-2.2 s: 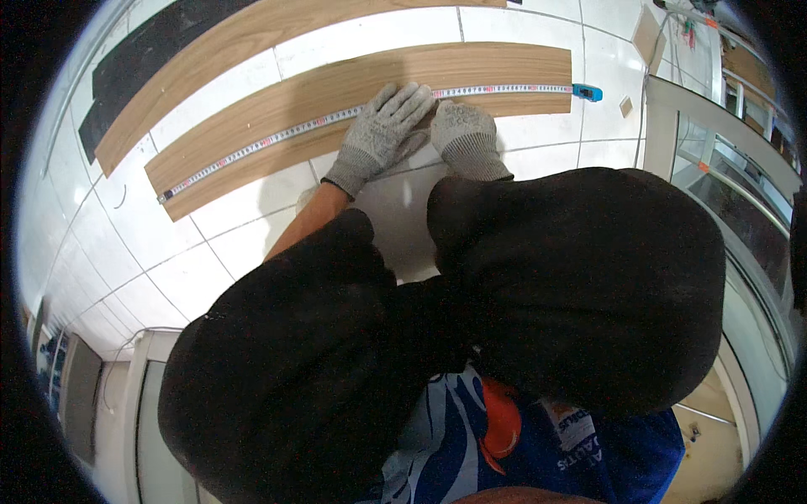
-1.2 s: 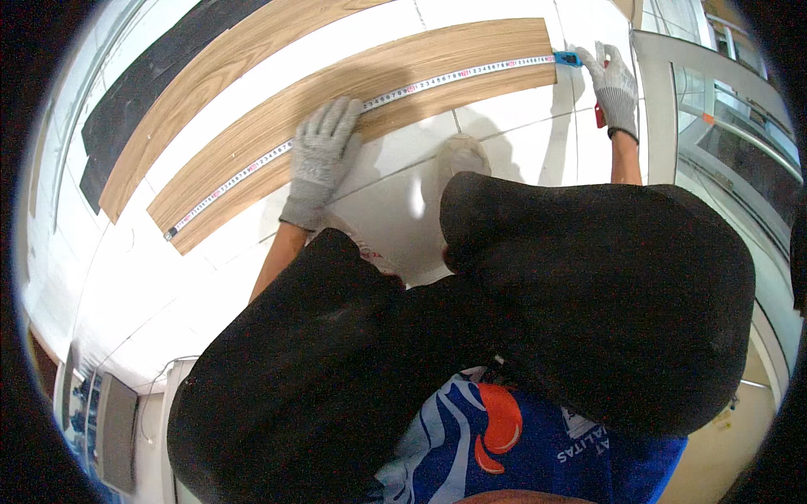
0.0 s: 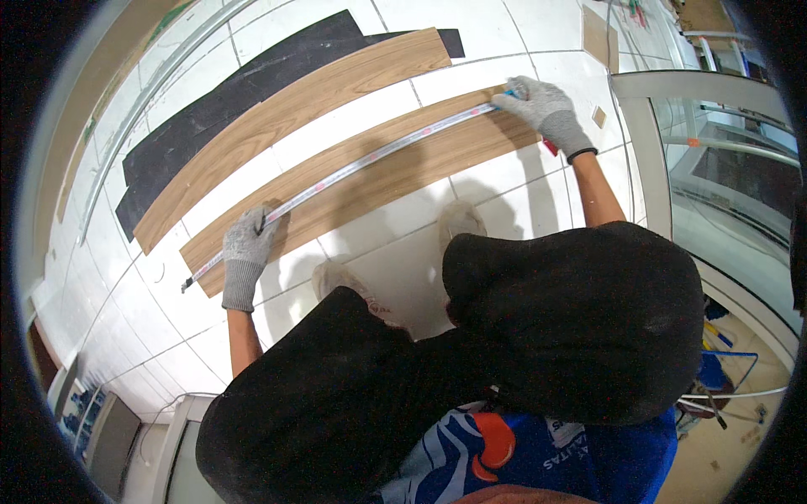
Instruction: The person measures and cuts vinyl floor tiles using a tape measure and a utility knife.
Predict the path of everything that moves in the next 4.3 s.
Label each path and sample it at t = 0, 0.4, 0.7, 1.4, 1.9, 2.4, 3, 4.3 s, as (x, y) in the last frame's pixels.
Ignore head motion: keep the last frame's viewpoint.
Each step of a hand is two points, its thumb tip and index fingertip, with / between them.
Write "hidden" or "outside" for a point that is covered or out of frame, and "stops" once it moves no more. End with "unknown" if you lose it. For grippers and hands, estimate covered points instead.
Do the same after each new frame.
blue tape measure: (511, 94) (442, 118) (483, 82) (505, 76) stops
red utility knife: (551, 146) (490, 160) (516, 132) (589, 91) (588, 82) (580, 74) (571, 71) (574, 24)
square off-white tile: (599, 38) (599, 38) (599, 38) (599, 38) (564, 43) (568, 46) (557, 37) (552, 43)
left hand: (283, 217)/(274, 218) (282, 215)/(269, 212) (285, 198)/(271, 176) (274, 227)/(268, 217) (280, 214)/(275, 206) (273, 192)/(271, 183) (270, 191)/(268, 181) (286, 189)/(286, 179)
right hand: (503, 106)/(518, 87) (434, 120)/(445, 109) (479, 79)/(494, 71) (580, 45)/(590, 46) (569, 36)/(582, 40) (569, 45)/(582, 62) (569, 60)/(582, 79) (562, 36)/(577, 26)

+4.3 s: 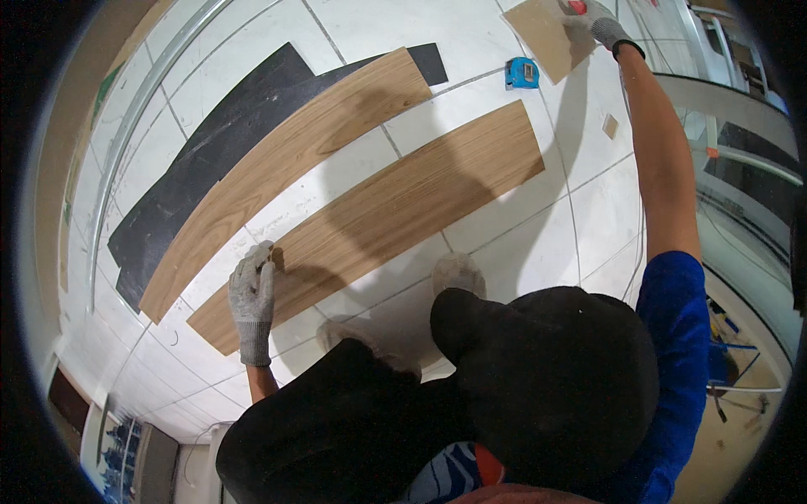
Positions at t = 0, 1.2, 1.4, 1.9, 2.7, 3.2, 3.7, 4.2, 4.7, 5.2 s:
red utility knife: (576, 8) (624, 98) (676, 97) (525, 338) (433, 301) (417, 260) (437, 225) (410, 252) (420, 251) (413, 252)
square off-white tile: (551, 34) (564, 98) (618, 105) (474, 315) (369, 286) (338, 259) (343, 279) (336, 285) (346, 268) (350, 270)
left hand: (268, 266)/(266, 253) (360, 242)/(353, 218) (335, 245)/(316, 216) (364, 266)/(345, 225) (266, 248)/(290, 227) (272, 232)/(273, 216) (271, 232)/(270, 207) (343, 195)/(344, 175) (344, 177)/(348, 168) (350, 173)/(352, 165)
right hand: (563, 23)/(579, 9) (592, 76)/(595, 86) (651, 93)/(649, 90) (547, 297)/(526, 287) (414, 312)/(403, 308) (403, 274)/(415, 265) (409, 239)/(421, 215) (391, 267)/(398, 267) (405, 263)/(414, 257) (403, 260)/(417, 247)

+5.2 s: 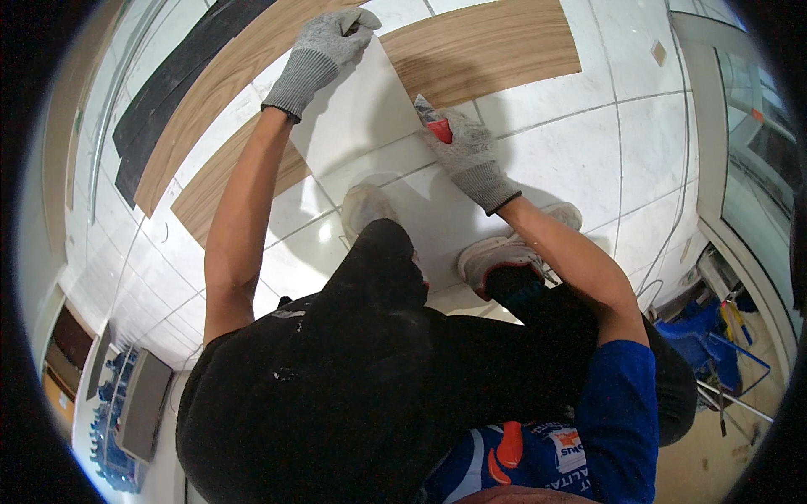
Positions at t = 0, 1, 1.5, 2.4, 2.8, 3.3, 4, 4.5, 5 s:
left hand: (371, 32)/(375, 29) (359, 48)/(364, 35) (356, 50)/(362, 37) (360, 47)/(367, 34) (361, 46)/(368, 37) stops

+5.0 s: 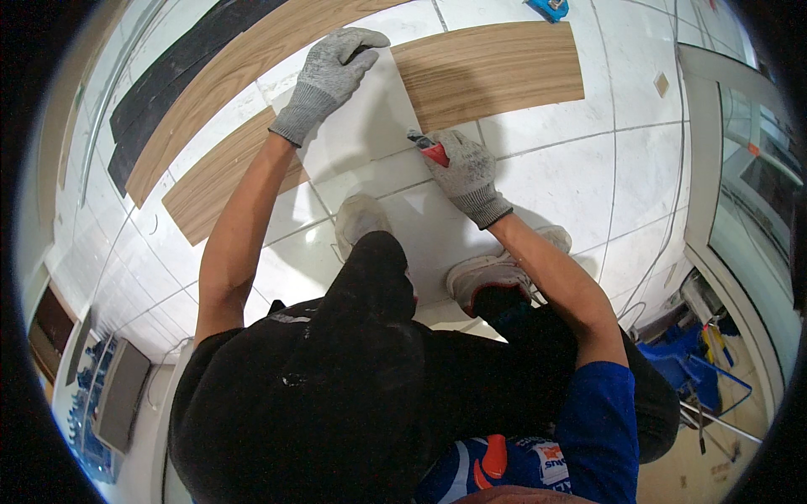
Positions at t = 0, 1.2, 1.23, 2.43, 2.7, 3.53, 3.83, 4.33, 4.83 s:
red utility knife: (432, 151) (454, 138) (460, 130) (412, 69) (402, 73) stops
square off-white tile: (358, 118) (357, 117) (358, 116) (351, 106) (349, 112) (353, 113) (352, 114) (346, 107) (345, 111)
left hand: (375, 52)/(383, 42) (379, 57)/(383, 40) (379, 59)/(382, 40) (373, 68)/(362, 40) (372, 70)/(359, 42) (378, 67)/(364, 38) (382, 74)/(377, 43) (385, 59)/(372, 25) (384, 60)/(365, 28)
right hand: (426, 157)/(433, 139) (432, 139)/(444, 124) (436, 133)/(449, 118) (416, 87)/(422, 88) (408, 78)/(416, 89) (403, 90)/(419, 96) (400, 81)/(414, 95) stops

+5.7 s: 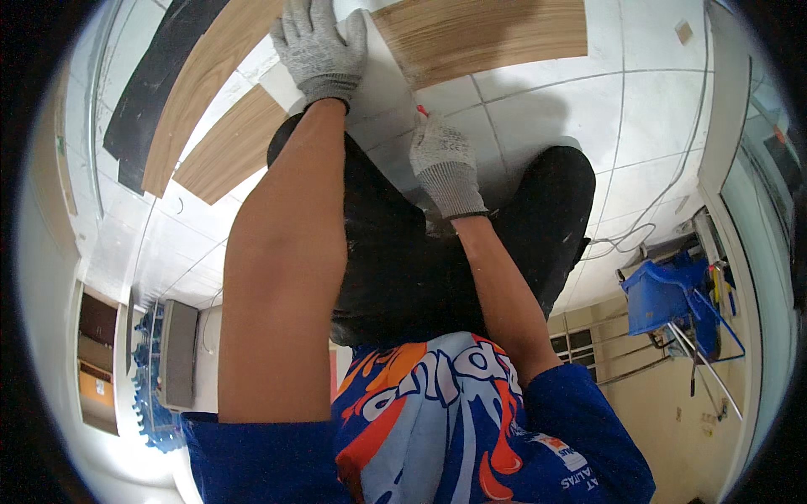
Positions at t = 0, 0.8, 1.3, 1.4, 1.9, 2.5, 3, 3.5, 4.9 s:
red utility knife: (421, 111) (385, 32) (421, 112) (421, 157) (386, 27) (382, 32) (412, 92) (457, 110) (583, 122)
right hand: (414, 124)/(427, 120) (382, 44)/(401, 52) (418, 125)/(430, 128) (422, 164)/(431, 163) (384, 41)/(402, 49) (380, 41)/(397, 52) (410, 103)/(422, 112) (444, 113)/(458, 116) (473, 43)/outside

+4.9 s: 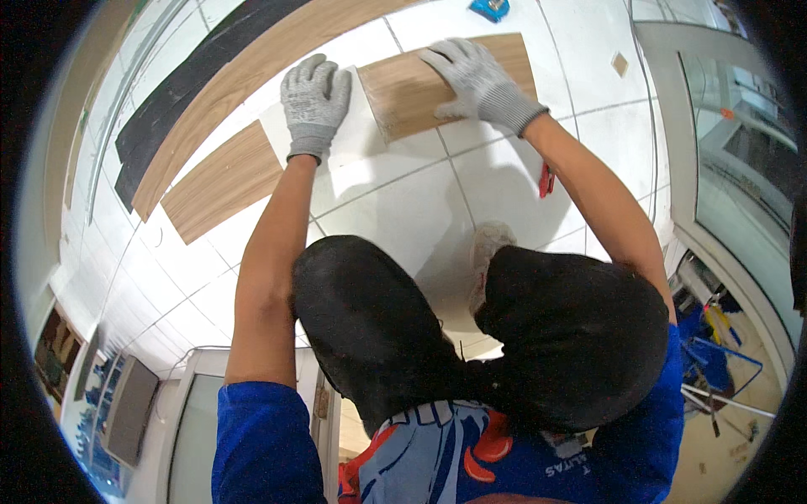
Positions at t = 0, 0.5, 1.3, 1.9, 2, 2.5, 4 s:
square off-white tile: (327, 118) (339, 200) (362, 265) stops
wood-grain vinyl plank: (375, 102) (325, 120) (296, 149) (327, 217) (328, 233) (343, 288) (266, 231)
left hand: (347, 73)/(335, 62) (373, 167)/(361, 156) (354, 158)/(363, 142) (283, 256)/(298, 208) (283, 269)/(298, 220) (293, 314)/(301, 254) (322, 233)/(297, 217)
right hand: (442, 102)/(433, 50) (435, 100)/(406, 44) (369, 87)/(383, 74) (327, 169)/(345, 132) (317, 177)/(348, 145) (290, 259)/(325, 203) (330, 170)/(316, 162)

